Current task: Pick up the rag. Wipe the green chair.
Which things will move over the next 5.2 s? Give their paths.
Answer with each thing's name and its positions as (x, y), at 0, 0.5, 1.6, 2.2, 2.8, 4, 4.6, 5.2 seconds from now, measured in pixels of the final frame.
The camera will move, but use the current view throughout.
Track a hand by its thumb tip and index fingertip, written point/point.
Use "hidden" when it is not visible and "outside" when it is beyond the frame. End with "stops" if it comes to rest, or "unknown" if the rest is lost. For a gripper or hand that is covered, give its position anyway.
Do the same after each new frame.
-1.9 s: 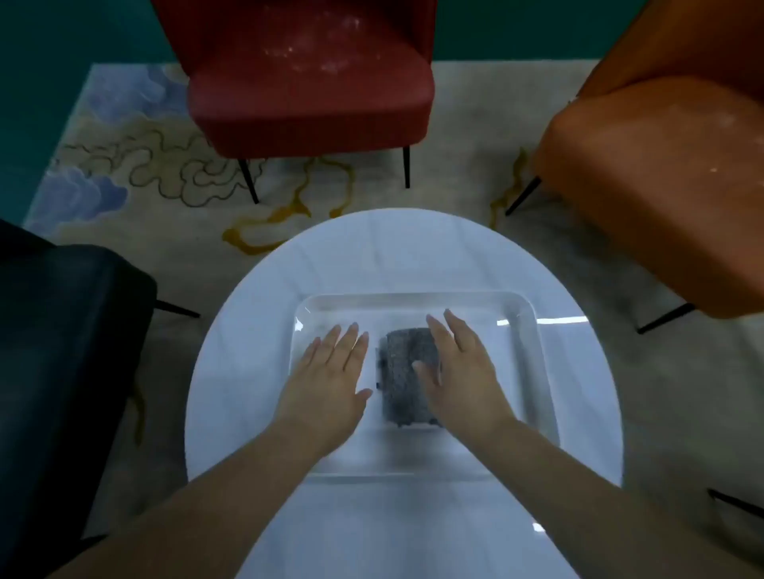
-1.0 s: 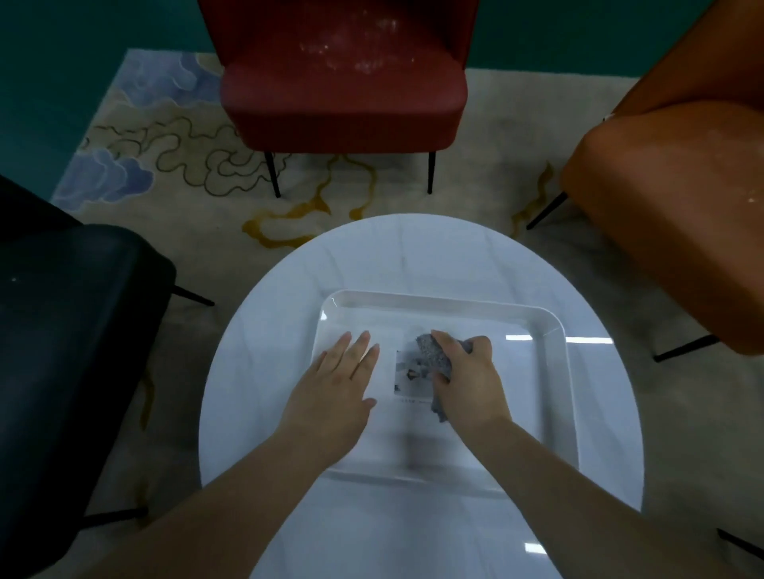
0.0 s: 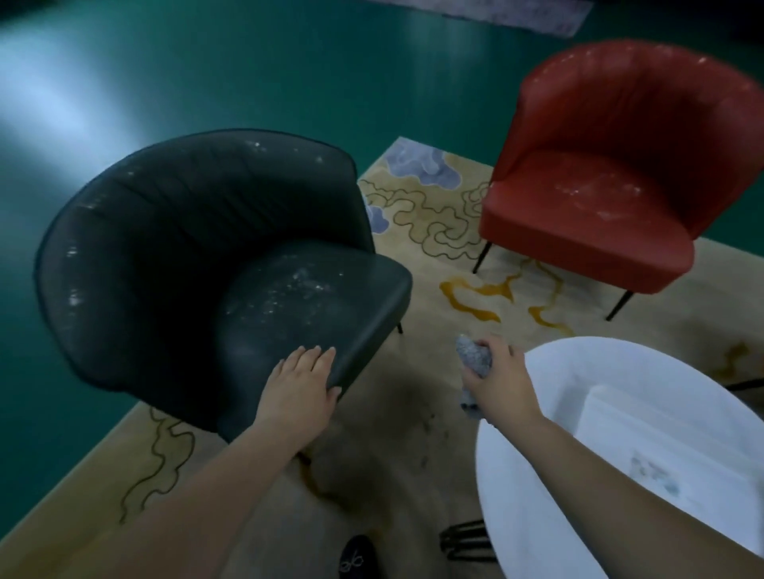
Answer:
gray cloth rag: (474, 362) (366, 291) (314, 303) (290, 340) (297, 311) (318, 289) (332, 266) (285, 301)
left hand: (341, 383)/(331, 340) (263, 349)/(250, 321) (262, 349)/(248, 338) (267, 369)/(252, 356) (260, 373)/(245, 360) (303, 342)/(285, 325) (305, 352)/(289, 330) (307, 328)/(287, 313)
right hand: (463, 364)/(475, 340) (362, 298)/(368, 278) (315, 309)/(313, 296) (298, 347)/(288, 333) (303, 316)/(295, 304) (329, 296)/(315, 288) (335, 270)/(335, 261) (283, 308)/(280, 301)

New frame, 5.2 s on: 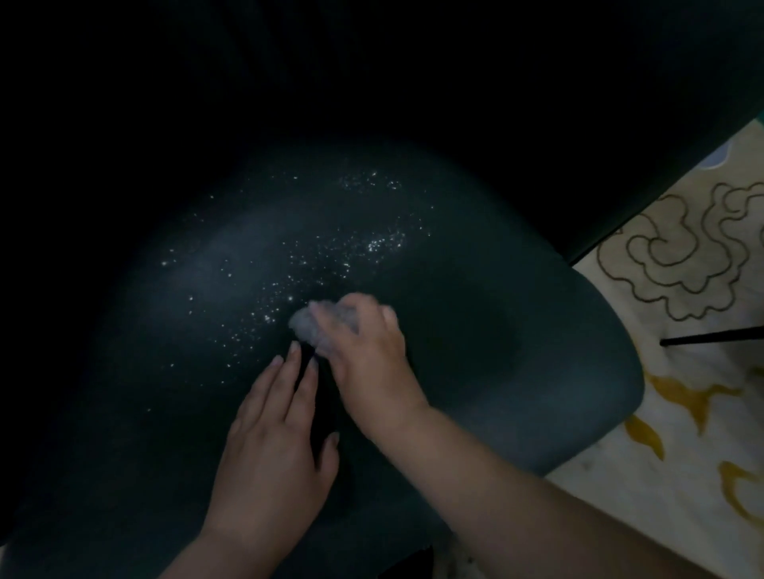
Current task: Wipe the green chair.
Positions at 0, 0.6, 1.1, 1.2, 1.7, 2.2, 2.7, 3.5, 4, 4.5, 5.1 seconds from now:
gray cloth rag: (320, 322) (434, 240) (450, 176) (415, 185) (354, 216) (339, 199) (329, 160) (233, 202) (201, 174) (179, 178) (319, 186)
left hand: (342, 430)/(313, 353) (352, 437)/(326, 355) (374, 438)/(345, 348) (381, 437)/(346, 339) (378, 420)/(342, 321) (380, 456)/(357, 348) (384, 431)/(352, 346) (349, 418)/(318, 359) (241, 429)/(231, 404) (230, 453)/(200, 419) (256, 478)/(204, 420)
right hand: (307, 339)/(309, 311) (431, 253)/(426, 223) (450, 165)/(461, 173) (417, 180)/(423, 182) (343, 211)/(355, 217) (340, 216)/(322, 193) (330, 166)/(323, 151) (247, 207)/(215, 186) (209, 183)/(185, 171) (189, 184)/(164, 174) (321, 187)/(301, 163)

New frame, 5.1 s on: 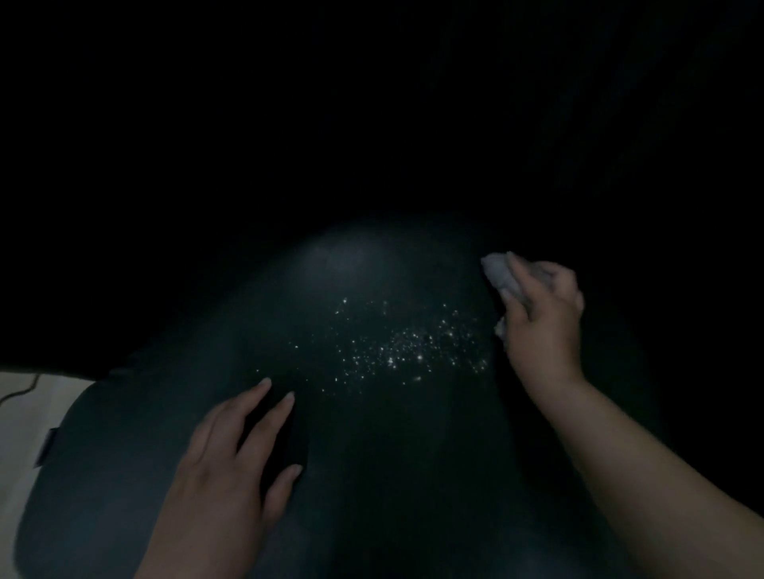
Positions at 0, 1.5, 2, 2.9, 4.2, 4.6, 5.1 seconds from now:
gray cloth rag: (507, 279) (413, 309) (327, 311) (306, 318) (472, 381) (536, 355) hidden
left hand: (289, 490)/(286, 410) (279, 491)/(251, 391) (265, 501)/(223, 400) (235, 515)/(180, 413) (255, 480)/(227, 382) outside unknown
right hand: (508, 282)/(507, 251) (409, 333)/(415, 292) (328, 334)/(321, 286) (310, 337)/(301, 296) (471, 383)/(471, 342) (543, 358)/(542, 226) unknown

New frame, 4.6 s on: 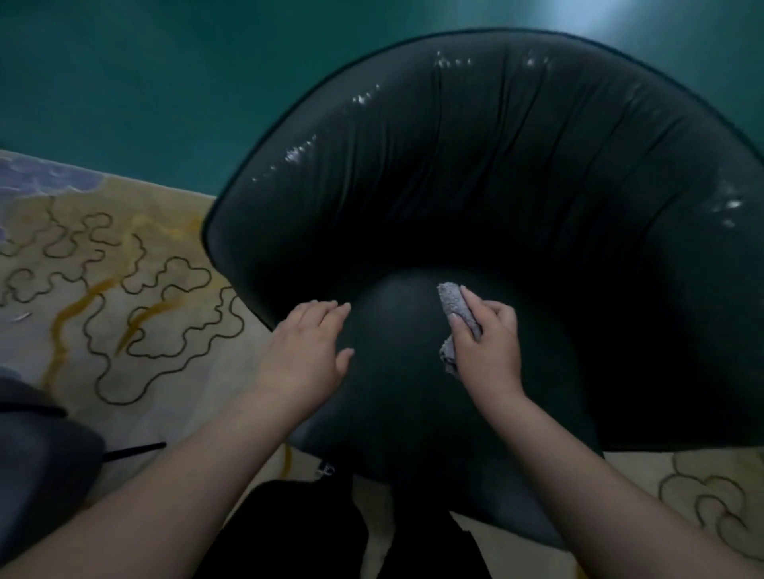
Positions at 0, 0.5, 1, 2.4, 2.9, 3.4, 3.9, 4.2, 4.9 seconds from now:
gray cloth rag: (457, 315) (365, 257) (277, 238) (320, 197) (291, 124) (306, 133) (348, 183) (353, 98) (393, 89)
left hand: (354, 341)/(346, 291) (208, 251)/(208, 203) (143, 197)/(166, 142) (271, 138)/(317, 100) (275, 131)/(317, 104) (279, 133)/(326, 94) (308, 119)/(350, 64) (348, 94)/(389, 48) (375, 77)/(432, 37)
right hand: (456, 314)/(462, 288) (363, 252)/(381, 229) (275, 231)/(307, 211) (319, 192)/(344, 190) (284, 121)/(310, 108) (298, 131)/(322, 113) (349, 178)/(372, 175) (349, 96)/(375, 85) (394, 88)/(420, 78)

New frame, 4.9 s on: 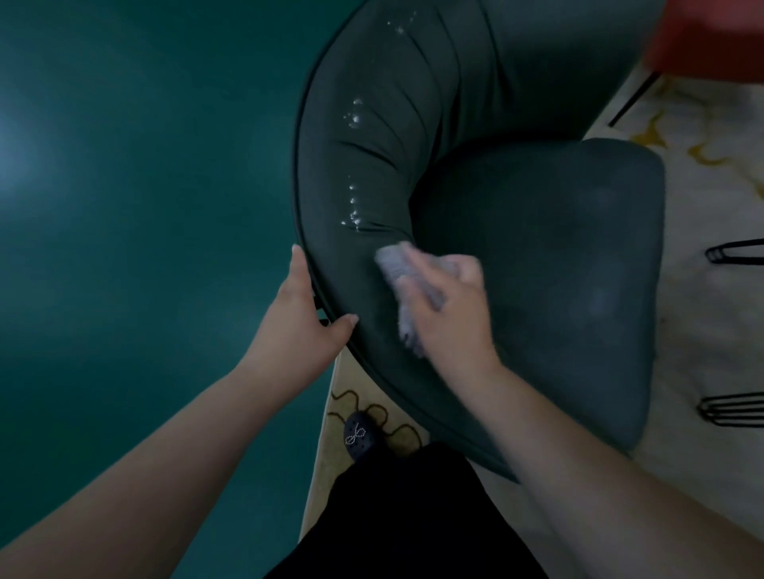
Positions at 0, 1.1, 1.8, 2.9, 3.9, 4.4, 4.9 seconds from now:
gray cloth rag: (407, 281) (407, 206) (360, 203) (357, 89) (365, 112) (397, 121) (385, 78)
left hand: (352, 314)/(297, 236) (336, 260)/(280, 177) (318, 223)/(307, 134) (311, 118)/(299, 51) (324, 92)/(351, 22) (329, 95)/(353, 14) (354, 60)/outside
right hand: (402, 280)/(402, 243) (407, 200)/(418, 179) (347, 203)/(347, 167) (352, 86)/(363, 42) (361, 113)/(377, 90) (391, 125)/(391, 101) (376, 77)/(391, 53)

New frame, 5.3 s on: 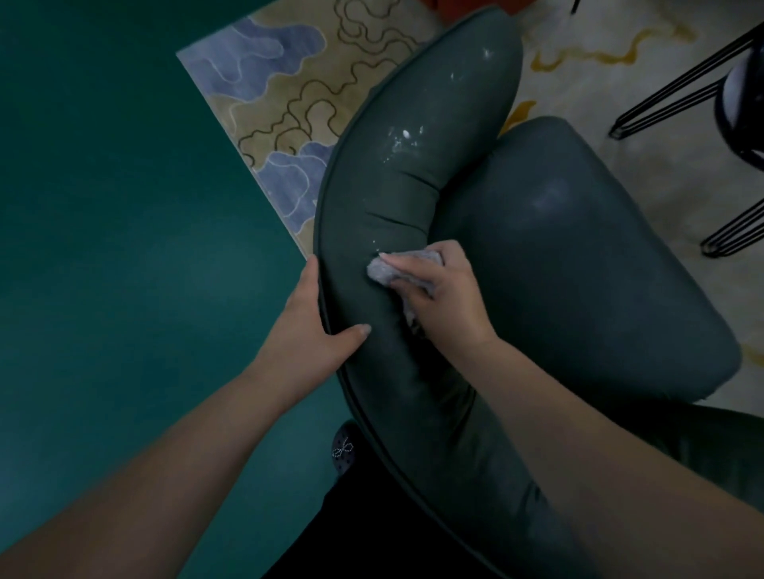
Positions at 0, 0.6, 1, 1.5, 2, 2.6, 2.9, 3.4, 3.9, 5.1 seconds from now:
gray cloth rag: (402, 271) (392, 259) (375, 244) (398, 229) (391, 183) (408, 122) (451, 70) (408, 133) (440, 89) (418, 124)
left hand: (369, 324)/(317, 245) (367, 314)/(310, 239) (358, 293)/(322, 217) (359, 267)/(343, 194) (351, 235)/(350, 172) (367, 168)/(372, 94) (388, 138)/(398, 74) (376, 121)/(400, 73) (402, 116)/(417, 57) (389, 111)/(421, 63)
right hand: (394, 279)/(385, 253) (385, 269)/(381, 249) (368, 258)/(364, 232) (392, 222)/(392, 200) (382, 181)/(386, 152) (398, 122)/(406, 98) (442, 62)/(451, 44) (396, 137)/(405, 111) (432, 86)/(445, 65) (405, 126)/(419, 104)

